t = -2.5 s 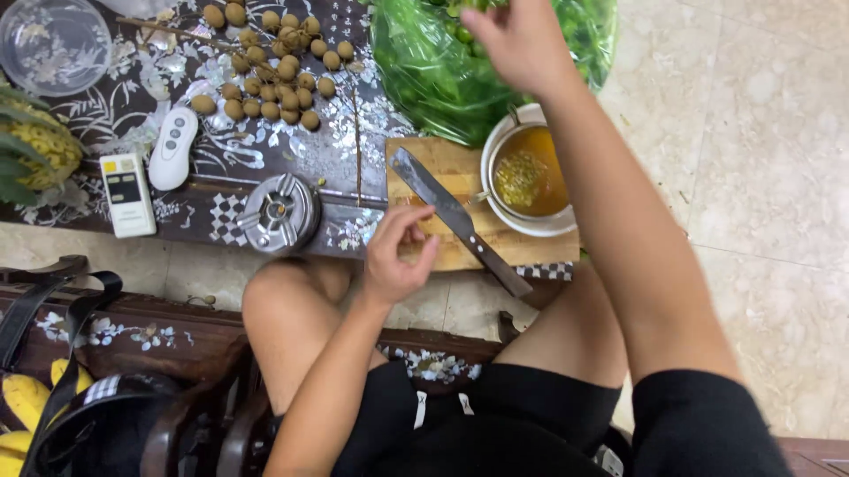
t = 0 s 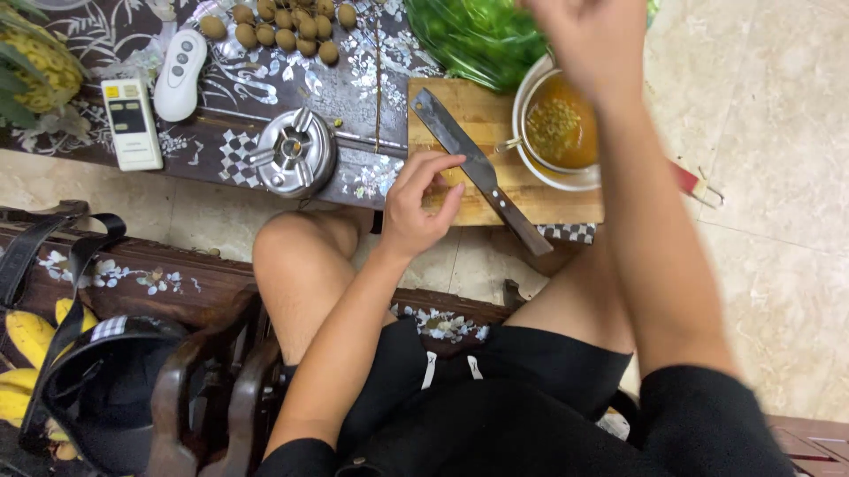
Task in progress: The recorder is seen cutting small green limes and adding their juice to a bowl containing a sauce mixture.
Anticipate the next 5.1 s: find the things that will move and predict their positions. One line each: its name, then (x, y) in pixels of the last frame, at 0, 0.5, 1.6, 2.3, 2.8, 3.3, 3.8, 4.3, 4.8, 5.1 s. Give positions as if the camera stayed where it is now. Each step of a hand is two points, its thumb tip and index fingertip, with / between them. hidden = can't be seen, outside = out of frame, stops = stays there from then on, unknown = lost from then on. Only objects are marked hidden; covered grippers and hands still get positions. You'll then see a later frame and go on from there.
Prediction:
wooden-handled knife: (480, 172) (480, 172) (459, 204) (493, 212) (480, 183) stops
small green lime: hidden (487, 263) (447, 209) (441, 208) (471, 227) (600, 149) (589, 124) (566, 127) (582, 123) (566, 127)
left hand: (459, 189)/(458, 161) (479, 276)/(483, 262) (444, 219)/(440, 201) (438, 217)/(430, 204) (465, 240)/(463, 216) (483, 237)/(484, 202) (483, 234)/(488, 200) (479, 232)/(486, 200) stops

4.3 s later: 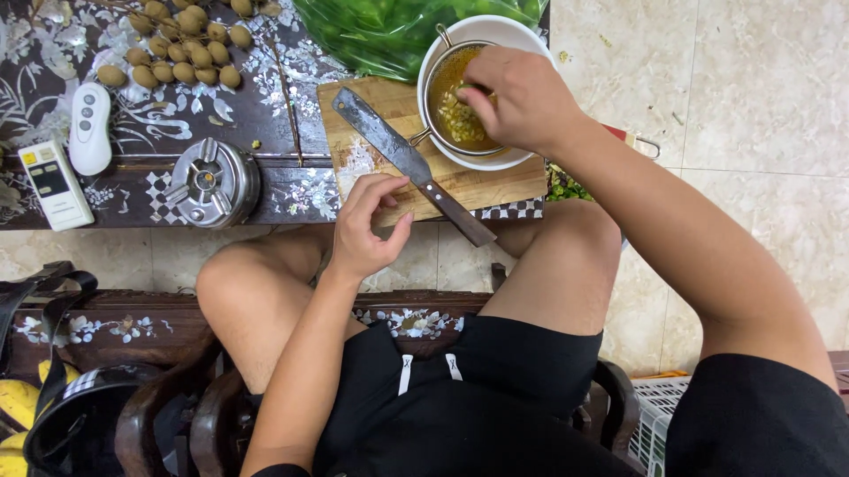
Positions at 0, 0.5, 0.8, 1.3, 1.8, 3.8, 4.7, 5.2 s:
wooden-handled knife: (413, 166) (413, 166) (413, 166) (413, 166) (413, 166) (413, 166) (396, 181) (396, 185)
left hand: (407, 215)/(403, 181) (406, 215)/(402, 184) (405, 214)/(402, 182) (403, 217)/(400, 185) (404, 216)/(403, 188) (376, 205)/(367, 176) (372, 215)/(360, 197) (372, 211)/(360, 196)
right hand: (463, 97)/(476, 89) (493, 95)/(482, 66) (488, 96)/(486, 84) (460, 97)/(485, 95) (447, 117)/(464, 107) unknown

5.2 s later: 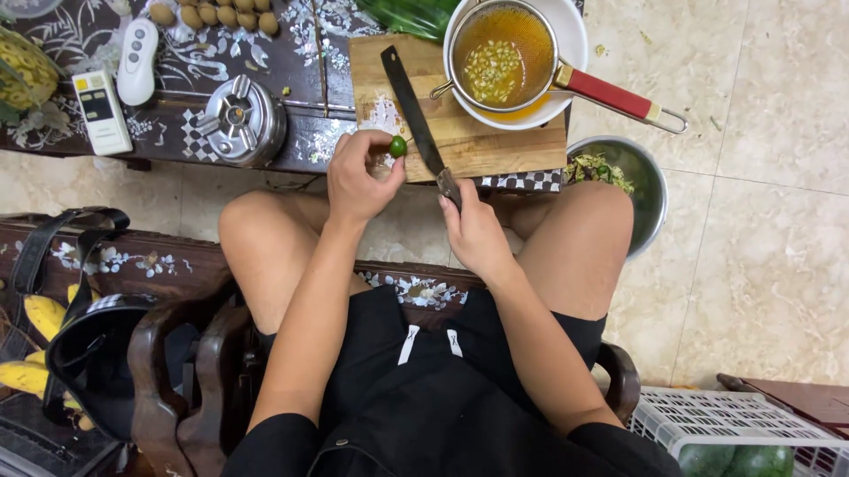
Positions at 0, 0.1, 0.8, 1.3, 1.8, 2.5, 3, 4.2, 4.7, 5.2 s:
wooden-handled knife: (424, 136) (423, 137) (414, 145) (431, 182) (443, 138) (432, 123) stops
small green lime: (397, 146) (397, 146) (400, 145) (400, 144) (401, 155) (435, 138) (506, 53) (506, 57) (489, 51) (494, 80)
left hand: (399, 158)/(389, 140) (400, 157)/(390, 136) (398, 156)/(394, 139) (397, 156)/(392, 141) (404, 163)/(392, 143) (416, 164)/(399, 141) (415, 160)/(407, 127) (416, 165)/(414, 135) (417, 164)/(414, 134) (408, 161)/(413, 137)
right hand: (444, 200)/(454, 187) (443, 201)/(452, 186) (439, 205)/(449, 187) (456, 238)/(467, 226) (471, 191)/(480, 161) (443, 148)/(445, 115) (521, 60)/(514, 40) (507, 65)/(506, 41) (491, 58)/(507, 53) (487, 52)/(504, 62)

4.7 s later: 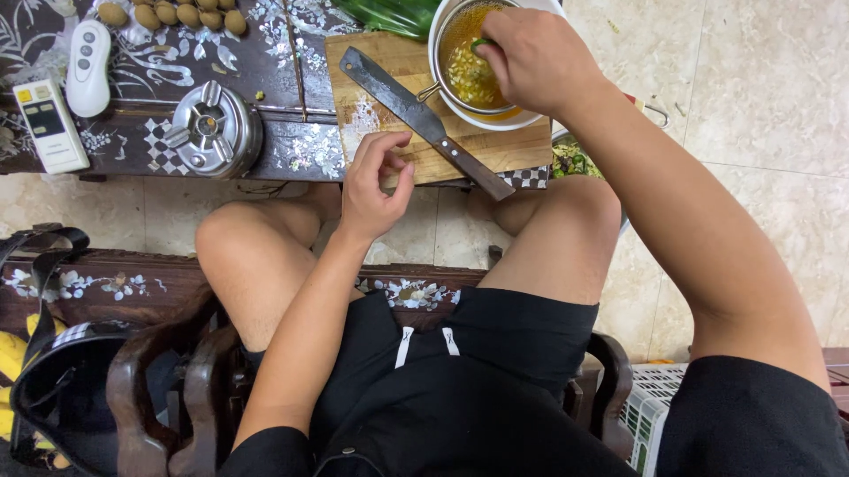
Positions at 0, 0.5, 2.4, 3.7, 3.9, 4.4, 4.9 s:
wooden-handled knife: (426, 123) (426, 123) (426, 123) (397, 141) (388, 150) (396, 173) (414, 132)
small green lime: (479, 45) (485, 75) hidden hidden hidden hidden hidden
left hand: (409, 167)/(406, 136) (400, 164)/(405, 140) (370, 130)/(366, 104) (368, 156)/(362, 141) (368, 155)/(361, 137) (365, 154)/(359, 139) (368, 158)/(353, 140)

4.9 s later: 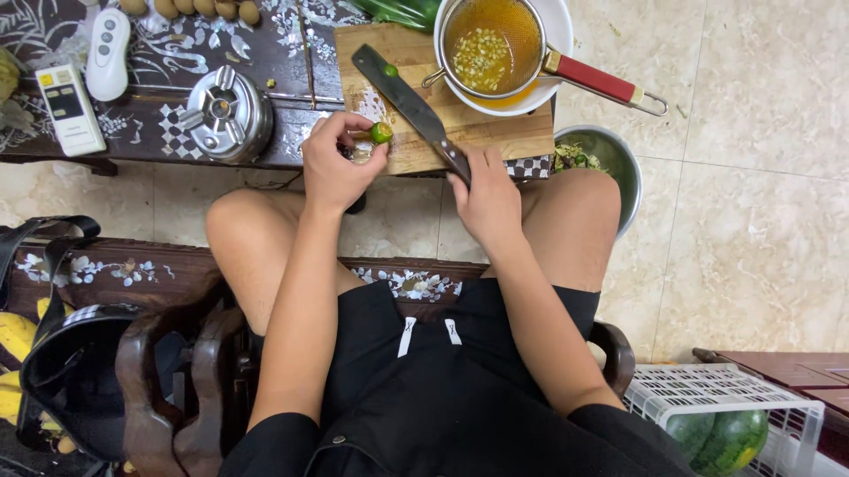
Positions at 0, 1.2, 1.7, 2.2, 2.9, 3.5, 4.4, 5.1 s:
small green lime: (381, 133) (480, 34) (487, 31) (495, 28) (475, 30) hidden hidden hidden
small lime end slice: (390, 70) (390, 70) (390, 70) (390, 70) (390, 70) (371, 61) hidden hidden
left hand: (380, 146)/(366, 128) (418, 165)/(412, 122) (416, 164)/(415, 125) (412, 165)/(412, 127) (370, 79)/(361, 50) (368, 67)/(358, 63) (593, 184)/(606, 173) (475, 232)/(488, 195)
right hand: (452, 177)/(463, 148) (481, 48)/(494, 29) (484, 32)/(507, 30) (502, 37)/(492, 7) (468, 46)/(490, 33) (489, 25)/(506, 25) (657, 196)/(674, 176) outside

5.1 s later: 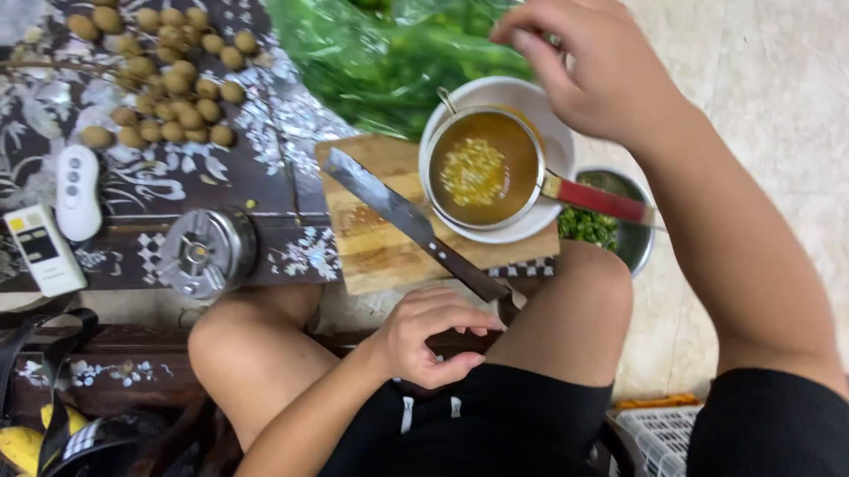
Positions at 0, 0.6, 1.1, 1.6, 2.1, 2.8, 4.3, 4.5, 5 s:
wooden-handled knife: (414, 224) (414, 224) (414, 224) (414, 224) (424, 256) (398, 270) (400, 256) stops
small green lime: hidden (426, 52) (425, 178) (423, 325) (374, 272) (379, 269) (466, 315) (636, 305) (652, 224)
left hand: (475, 355)/(487, 321) (435, 302)/(437, 270) (418, 272)/(422, 252) (410, 343)/(409, 327) (376, 282)/(365, 267) (379, 278)/(369, 264) (435, 337)/(410, 307) (424, 323)/(401, 290) (470, 344)/(456, 323)
right hand: (523, 40)/(505, 35) (426, 80)/(413, 54) (423, 23)/(435, 5) (414, 330)/(427, 304) (452, 322)/(459, 290) (435, 324)/(442, 304) (489, 322)/(461, 288) (641, 331)/(633, 282) (651, 229)/(664, 218)

